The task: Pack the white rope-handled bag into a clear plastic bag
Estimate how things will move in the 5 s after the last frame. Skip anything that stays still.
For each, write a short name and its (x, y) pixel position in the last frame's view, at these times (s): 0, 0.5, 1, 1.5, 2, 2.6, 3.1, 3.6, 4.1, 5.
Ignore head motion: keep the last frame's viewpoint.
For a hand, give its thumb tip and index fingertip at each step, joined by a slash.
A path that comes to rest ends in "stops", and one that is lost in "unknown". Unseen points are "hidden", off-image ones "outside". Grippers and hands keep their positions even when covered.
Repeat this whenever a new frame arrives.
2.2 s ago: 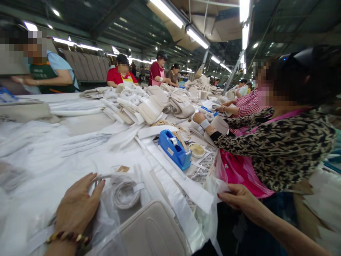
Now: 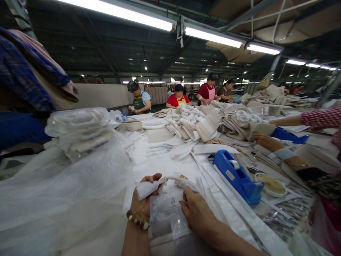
white rope-handled bag: (170, 228) (177, 213) (178, 208) (179, 202) (184, 201) (183, 204) (185, 203) (186, 203) (184, 208) (190, 204)
small printed clear plastic bag: (169, 208) (180, 214) (182, 200) (179, 198) (180, 199) (181, 202) (180, 201) (180, 202) (181, 206) (179, 202)
left hand: (156, 184)/(152, 184) (170, 205)/(179, 199) (171, 188)/(171, 177) (167, 185)/(169, 184) (162, 186)/(164, 184) stops
right hand: (184, 202)/(181, 201) (185, 208)/(181, 205) (193, 173)/(188, 172) (183, 183)/(178, 185) (186, 182)/(176, 182) (184, 184)/(179, 183) (186, 184)/(183, 184) (184, 182)/(181, 182) (185, 189)/(187, 187) (187, 191)/(189, 190)

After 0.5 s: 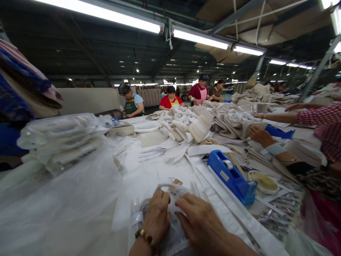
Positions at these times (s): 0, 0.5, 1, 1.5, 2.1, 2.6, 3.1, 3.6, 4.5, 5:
white rope-handled bag: (170, 224) (173, 214) (174, 205) (179, 203) (178, 207) (181, 206) (182, 205) (180, 212) (188, 208) (181, 214)
small printed clear plastic bag: (174, 224) (178, 206) (174, 200) (176, 202) (176, 205) (176, 204) (176, 204) (177, 209) (177, 206) (176, 211)
left hand: (163, 215)/(172, 207) (164, 195)/(164, 183) (160, 192)/(162, 190) (154, 195)/(157, 191) stops
right hand: (178, 217)/(174, 215) (186, 177)/(182, 177) (177, 188)/(172, 191) (179, 188)/(169, 188) (177, 190)/(172, 189) (180, 190)/(177, 190) (178, 187)/(175, 188) (180, 194)/(181, 192) (181, 196)/(183, 195) (222, 165)/(220, 170)

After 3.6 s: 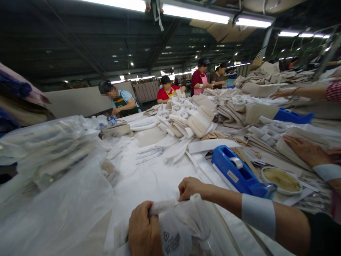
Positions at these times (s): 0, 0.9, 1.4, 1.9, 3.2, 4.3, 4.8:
white rope-handled bag: (178, 235) (189, 225) (181, 235) (171, 248) (161, 238) outside outside
small printed clear plastic bag: (175, 232) (176, 224) (174, 233) (173, 243) (170, 231) (164, 247) (164, 247)
right hand: (180, 203)/(182, 201) (182, 205)/(184, 205) (230, 168)/(227, 173) (207, 170)/(211, 175) (152, 204)/(154, 191) (149, 197)/(152, 189) (164, 183)/(161, 183)

